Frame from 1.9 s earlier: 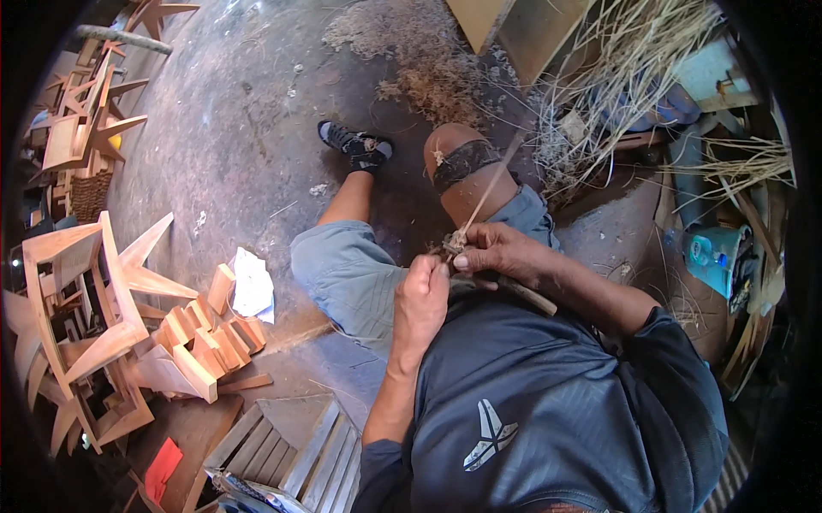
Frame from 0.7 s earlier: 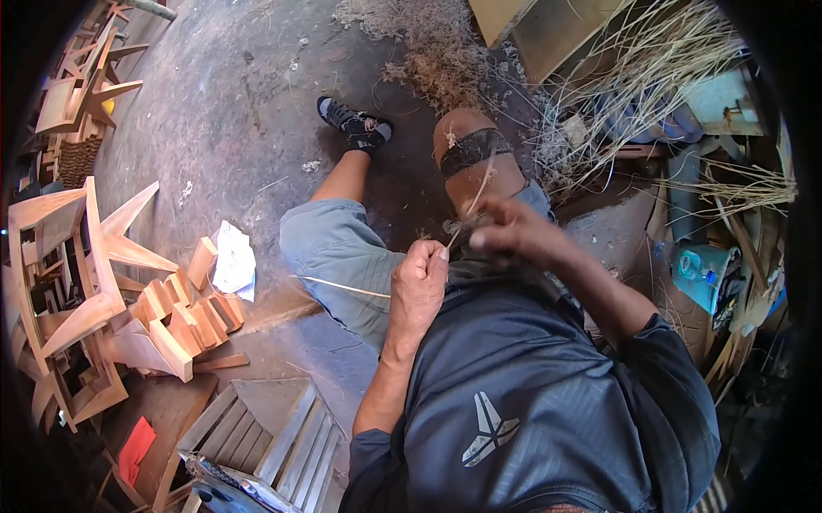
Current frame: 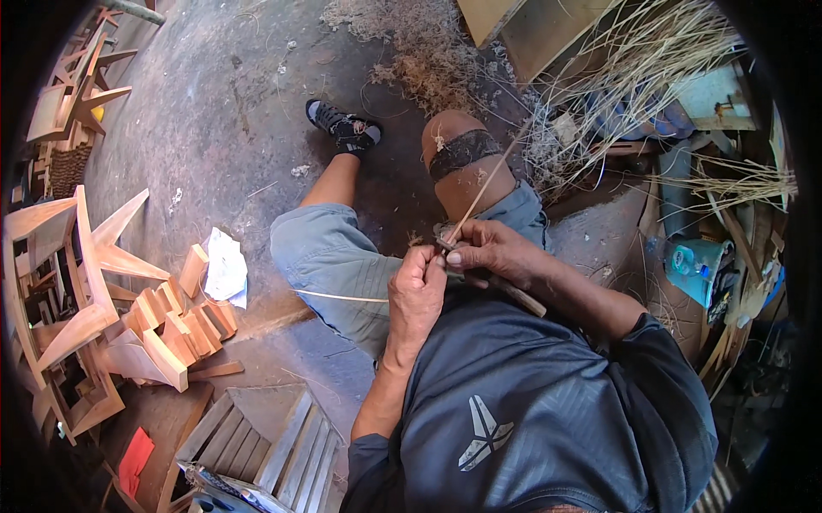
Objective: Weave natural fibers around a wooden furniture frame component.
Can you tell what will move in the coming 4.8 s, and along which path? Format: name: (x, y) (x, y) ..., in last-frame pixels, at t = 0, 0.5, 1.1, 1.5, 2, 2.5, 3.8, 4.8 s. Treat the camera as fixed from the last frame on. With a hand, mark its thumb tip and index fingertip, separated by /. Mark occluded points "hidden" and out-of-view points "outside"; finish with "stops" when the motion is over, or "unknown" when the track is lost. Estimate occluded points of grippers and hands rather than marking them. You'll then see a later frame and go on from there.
thin pale rattan strip: (455, 235) (450, 239) (447, 238) (340, 310) (194, 241) (322, 149) (354, 97) (411, 224)
knife with wooden handle: (498, 281) (494, 288) (492, 288) (569, 180) (349, 238) (385, 132) outside (484, 197)
left hand: (439, 257)/(438, 256) (433, 273)/(433, 274) (425, 279)/(428, 281) (329, 324)/(331, 325) (195, 258)/(234, 253) (204, 332)/(186, 336) (366, 216)/(377, 214) (376, 272)/(379, 273)
right hand: (450, 255)/(445, 248) (447, 273)/(438, 263) (445, 269)/(439, 262) (530, 129)/(528, 139) (291, 163)/(285, 191) (351, 56)/(342, 63) outside (462, 142)/(461, 153)

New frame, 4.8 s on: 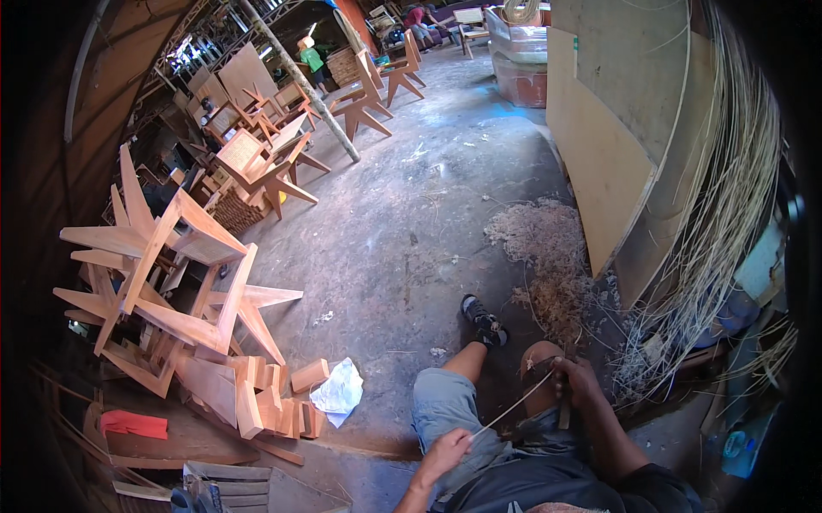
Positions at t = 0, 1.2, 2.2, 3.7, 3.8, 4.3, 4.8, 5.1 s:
thin pale rattan strip: (509, 410) (538, 371) (509, 400) (497, 425) (491, 413) (537, 414) (534, 408) (527, 422)
knife with wooden handle: (564, 400) (597, 345) (549, 390) (553, 378) (556, 368) (555, 443) (548, 441) (546, 448)
left hand: (471, 437)/(471, 440) (533, 375)/(531, 390) (485, 437)/(479, 447) (413, 510)/outside (424, 501)/(424, 512) (521, 426)/(523, 425) (508, 437)/(508, 439) (502, 447)/(502, 449)
right hand: (559, 360)/(556, 367) (584, 347)/(585, 348) (539, 387)/(548, 383) (547, 376)/(554, 367) (551, 369)/(556, 361) (539, 428)/(530, 425) (524, 428)/(519, 426) (524, 432)/(522, 430)

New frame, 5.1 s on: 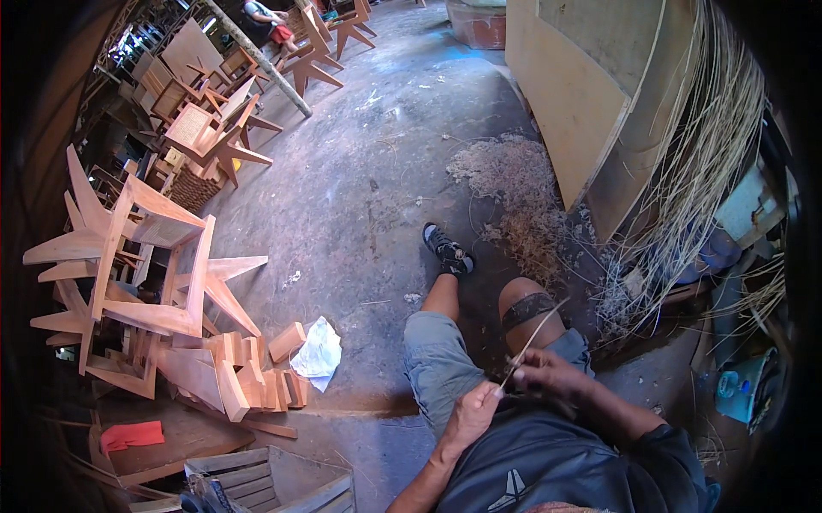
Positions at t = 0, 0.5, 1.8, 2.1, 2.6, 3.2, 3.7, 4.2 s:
thin pale rattan strip: (518, 362) (496, 348) (512, 367) (509, 374) (511, 364) (515, 343) (508, 365) (500, 363)
knife with wooden handle: (542, 389) (525, 374) (543, 400) (547, 392) (533, 407) (534, 391) (549, 377) (530, 404)
left hand: (495, 391)/(496, 393) (478, 376)/(483, 381) (482, 402)/(482, 405) (483, 401)/(483, 402) (486, 397)/(485, 398) (432, 430)/(424, 415) (479, 407)/(479, 408) (472, 407)/(474, 409)
right hand: (517, 373)/(514, 371) (506, 364)/(504, 361) (508, 381)/(508, 381) (511, 377)/(509, 373) (502, 389)/(504, 385) (504, 374)/(505, 368) (517, 360)/(515, 357) (497, 385)/(494, 382)

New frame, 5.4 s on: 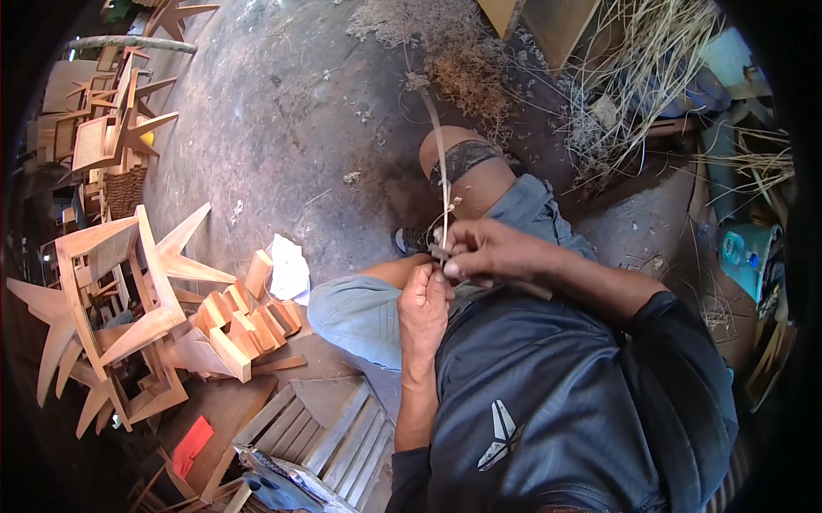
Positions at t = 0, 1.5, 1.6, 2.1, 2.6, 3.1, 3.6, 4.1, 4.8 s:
thin pale rattan strip: (446, 218) (453, 234) (462, 226) (450, 184) (437, 200) (427, 260) (446, 203) (428, 280) (430, 209)
knife with wooden handle: (498, 276) (496, 18) (532, 84) (531, 145) (473, 191) (470, 158) (475, 186) (467, 192) (478, 193)
left hand: (441, 269)/(448, 274) (438, 257)/(435, 261) (448, 250)/(441, 258) (448, 200)/(444, 211) (435, 213)/(438, 229) (403, 370)/(409, 387) (444, 222)/(443, 236) (408, 414)/(410, 429) (428, 218)/(426, 236)
right hand: (448, 272)/(445, 260) (475, 22)/(485, 20) (489, 47)/(500, 51) (514, 147)/(525, 145) (459, 192)/(467, 179) (467, 157)/(473, 150) (465, 188)/(471, 171) (453, 194)/(462, 177) (452, 196)/(463, 183)

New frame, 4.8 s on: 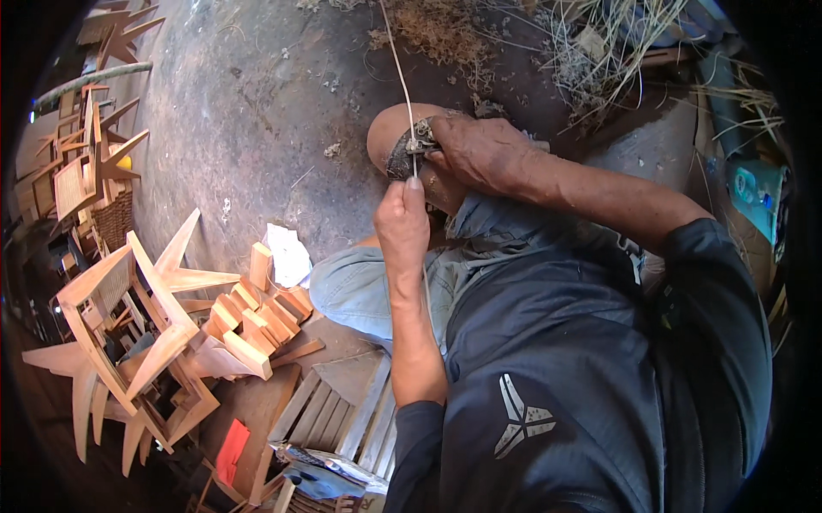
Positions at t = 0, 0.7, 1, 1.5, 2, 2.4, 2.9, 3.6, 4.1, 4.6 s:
thin pale rattan strip: (415, 173) (425, 222) (424, 162) (419, 217) (426, 220) (414, 232) (416, 194) (419, 186) (434, 205) (437, 227)
knife with wooden handle: (465, 147) (458, 108) (452, 129) (432, 111) (451, 151) (442, 158) (468, 151) (461, 129) (451, 109) (458, 145)
left hand: (414, 184)/(415, 203) (425, 332)/(437, 340) (422, 174)/(437, 182) (427, 283)/(436, 286) (429, 291)/(435, 292) (407, 274)/(407, 272) (420, 212)/(428, 232) (415, 202)/(423, 221) (433, 240)/(437, 255) (435, 357)/(436, 372)
right hand: (436, 155)/(446, 138) (454, 111)/(462, 87) (443, 128)/(452, 105) (419, 118)/(428, 110) (430, 158)/(442, 140) (431, 157)/(441, 139) (433, 160)/(434, 133) (435, 137)/(440, 121) (433, 118)/(440, 105) (440, 146)/(448, 124)

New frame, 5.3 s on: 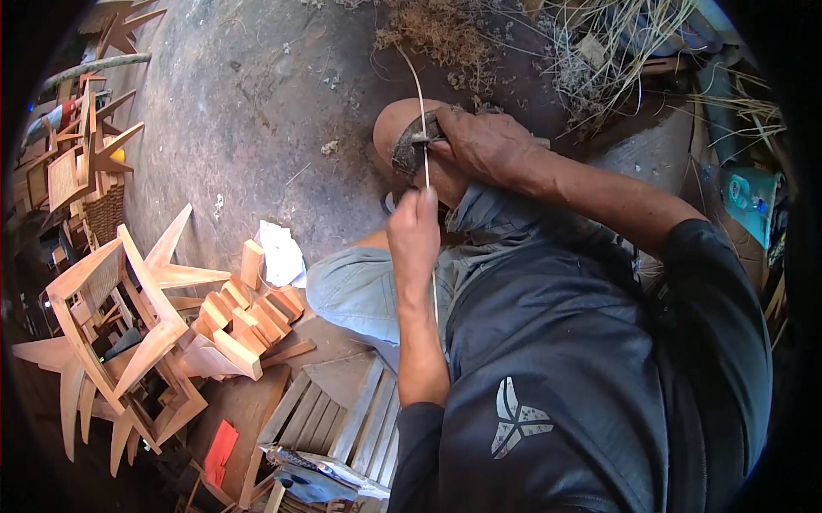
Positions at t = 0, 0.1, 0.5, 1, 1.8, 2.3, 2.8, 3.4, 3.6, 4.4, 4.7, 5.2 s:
thin pale rattan strip: (426, 180) (435, 208) (424, 203) (436, 206) (437, 211) (438, 196) (434, 173) (434, 169) (428, 151) (424, 208) (436, 129) (439, 179)
knife with wooden handle: (473, 142) (479, 135) (472, 99) (463, 111) (465, 103) (480, 133) (481, 87) (468, 132) (468, 133) (457, 98) (466, 105) (475, 128)
left hand: (430, 199)/(427, 216) (432, 273)/(431, 292) (415, 228)/(430, 245) (434, 283)/(443, 288) (425, 332)/(434, 337) (432, 262)/(439, 266) (429, 200)/(437, 206) (416, 325)/(408, 318) (421, 166)/(417, 176) (414, 331)/(419, 348) (430, 134)/(432, 148) (422, 300)/(421, 310)
right hand: (442, 145)/(456, 129) (447, 139)/(461, 123) (459, 100)/(461, 79) (454, 115)/(455, 97) (456, 107)/(460, 96) (457, 134)/(469, 120) (471, 93)/(472, 82) (447, 137)/(459, 119) (445, 137)/(460, 125) (473, 92)/(480, 85) (457, 115)/(460, 98) (455, 131)/(457, 106)

